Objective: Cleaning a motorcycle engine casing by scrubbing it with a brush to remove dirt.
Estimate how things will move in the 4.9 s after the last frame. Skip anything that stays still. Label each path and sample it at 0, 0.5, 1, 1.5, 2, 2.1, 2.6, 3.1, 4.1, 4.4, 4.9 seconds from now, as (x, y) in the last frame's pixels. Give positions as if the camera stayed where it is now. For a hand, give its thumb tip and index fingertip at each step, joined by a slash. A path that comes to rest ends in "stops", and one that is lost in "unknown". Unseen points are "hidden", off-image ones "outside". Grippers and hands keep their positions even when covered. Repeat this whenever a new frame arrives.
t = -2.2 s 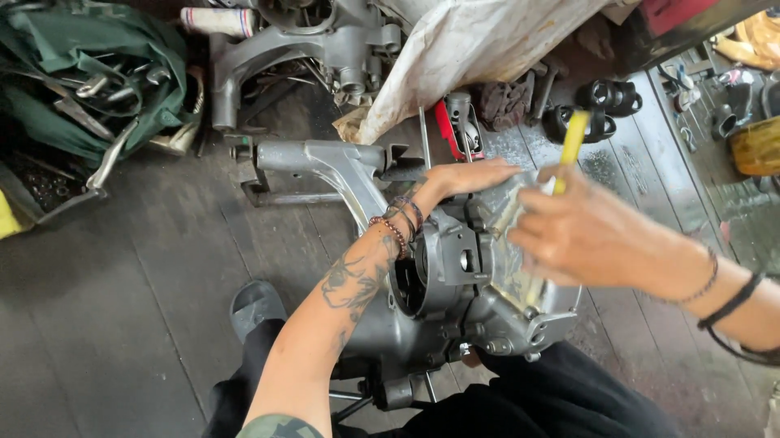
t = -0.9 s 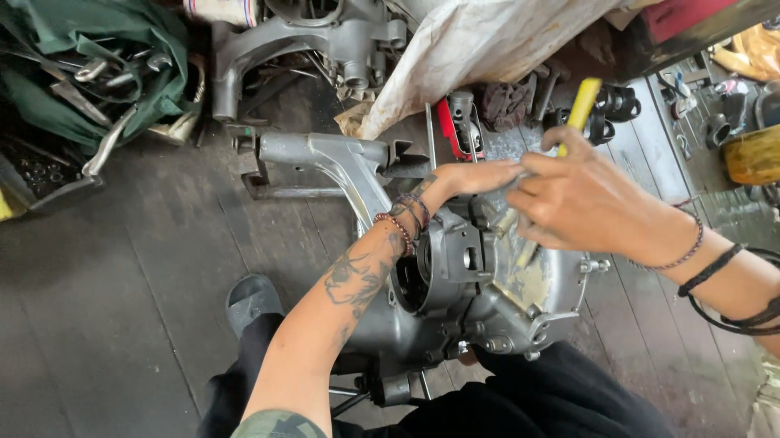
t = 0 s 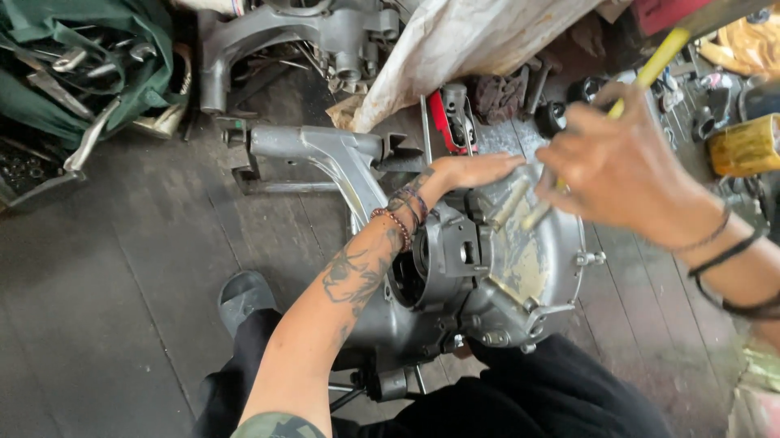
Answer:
yellow-handled wire brush: (602, 129) (619, 118) (613, 103) (620, 84) (601, 94) (565, 138) (564, 132) (579, 119) (567, 128) (558, 135) (561, 134)
right hand: (529, 176)/(547, 165) (543, 166)/(566, 164) (533, 157)/(555, 147) (549, 136)/(570, 125) (537, 146)/(554, 138) (524, 163)/(536, 157) (518, 153)/(532, 150) (520, 159)/(540, 144) (515, 165)/(533, 155) (518, 154)/(533, 152) (518, 158)/(537, 153)

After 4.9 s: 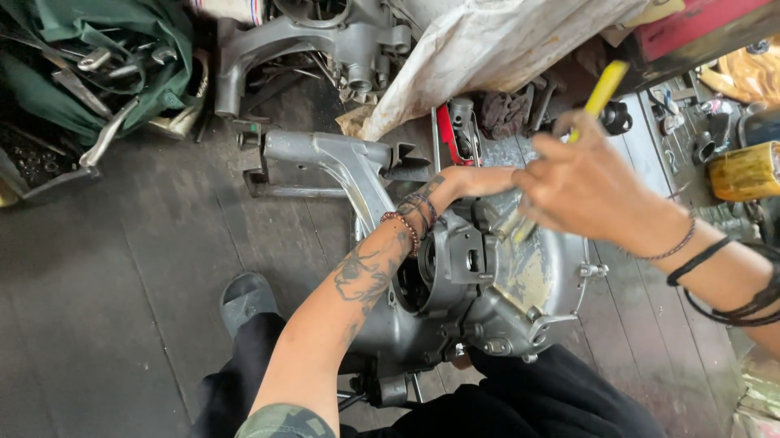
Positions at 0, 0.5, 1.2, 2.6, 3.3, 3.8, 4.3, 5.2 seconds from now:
yellow-handled wire brush: (567, 151) (566, 158) (600, 123) (560, 139) (559, 152) (587, 136) (591, 153) (612, 151)
right hand: (525, 172)/(542, 168) (530, 167)/(543, 171) (535, 156)/(552, 146) (525, 185)/(528, 169) (525, 194)/(527, 179) (531, 180)/(543, 172) (537, 203)/(555, 191) (550, 205)/(565, 190)

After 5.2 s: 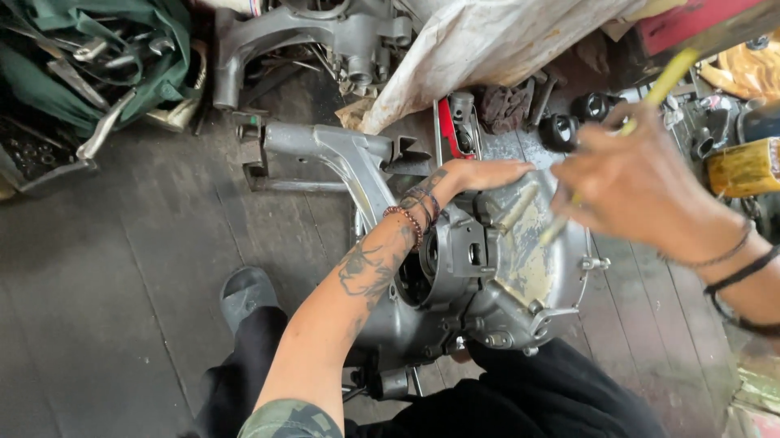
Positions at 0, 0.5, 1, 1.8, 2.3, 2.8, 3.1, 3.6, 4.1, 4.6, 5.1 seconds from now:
yellow-handled wire brush: (615, 146) (582, 160) (575, 179) (572, 196) (682, 145) (690, 203) (631, 214) (606, 227) (610, 226) (609, 226) (642, 220)
left hand: (524, 169)/(537, 170) (526, 168)/(534, 172) (528, 169)/(530, 177) (529, 164)/(539, 166) (529, 166)/(540, 166) (539, 226)/(540, 165) (553, 227)/(532, 185) (551, 195)/(534, 192) (553, 189)/(543, 192) (556, 215)/(526, 199) (537, 174)/(506, 191)
right hand: (551, 199)/(567, 184) (538, 209)/(544, 196) (540, 222)/(545, 215) (553, 222)/(552, 221) (622, 140)/(648, 149) (712, 200)/(694, 183) (646, 201)/(631, 197) (610, 219)/(609, 206) (626, 226)/(623, 204) (625, 227)/(615, 209) (597, 211)/(626, 217)

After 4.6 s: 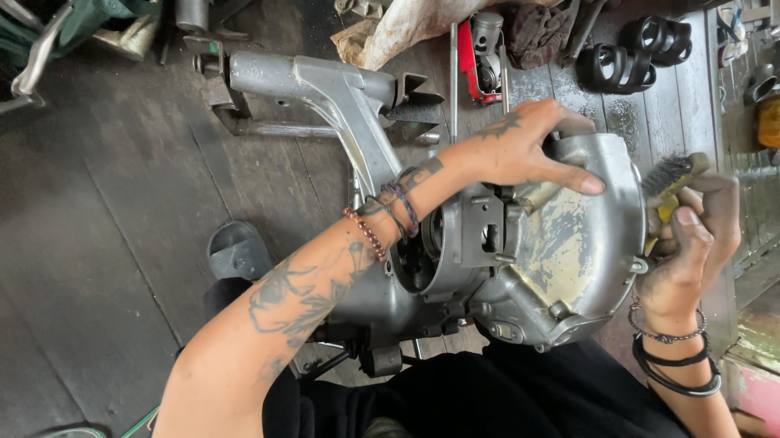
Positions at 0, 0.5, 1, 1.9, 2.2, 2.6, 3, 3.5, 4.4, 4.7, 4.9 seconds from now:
yellow-handled wire brush: (665, 209) (712, 205) (701, 231) (715, 210) (716, 239) outside (730, 282) (457, 275) (447, 296) (457, 297) (456, 310)
silver motorcycle engine casing: (473, 241) (468, 237) (470, 235) (480, 233) (480, 235) (473, 235) (467, 232) (416, 226) (407, 227) stops
left hand: (598, 194)/(560, 168) (579, 138)/(535, 156) (588, 142)/(544, 141) (600, 140)/(550, 138) (602, 139)/(547, 137) (593, 142)/(546, 146) (572, 141)/(570, 136) (457, 272)/(459, 276) (447, 314)/(459, 257) (453, 322)/(474, 260) (454, 324)/(480, 266)
right hand: (689, 213)/(677, 188) (652, 189)/(690, 198) (637, 248)/(692, 243) (632, 264)/(646, 226) (641, 275)/(658, 235) (751, 198)/(758, 198) (718, 306)/(740, 295) (635, 290)/(624, 279) (536, 225)/(520, 188) (538, 232)/(536, 191) (540, 235)/(539, 195)

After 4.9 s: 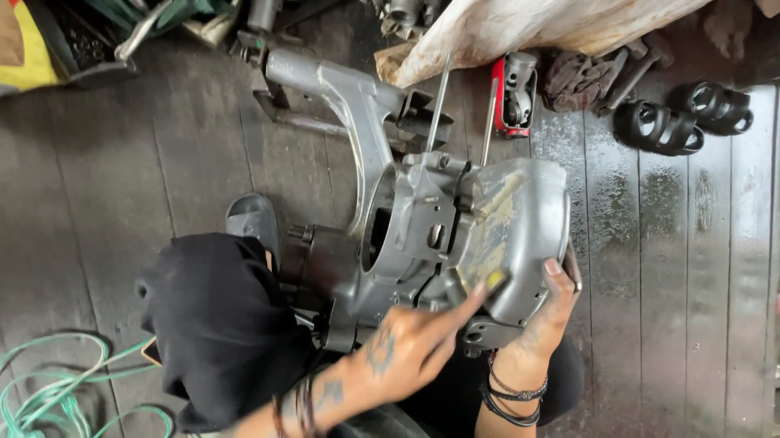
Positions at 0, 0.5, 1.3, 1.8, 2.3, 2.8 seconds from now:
yellow-handled wire brush: (451, 319) (445, 301) (443, 302) (453, 318) (447, 312) (430, 310)
left hand: (448, 332)/(480, 284) (444, 315)/(482, 267) (443, 328)/(467, 267) (446, 334)/(472, 273) (444, 333)/(470, 281) (432, 328)/(457, 272)
right hand: (550, 273)/(560, 235) (541, 264)/(542, 220) (554, 276)/(561, 220) (572, 280)/(575, 254) (564, 276)/(569, 219) (565, 282)/(564, 263)

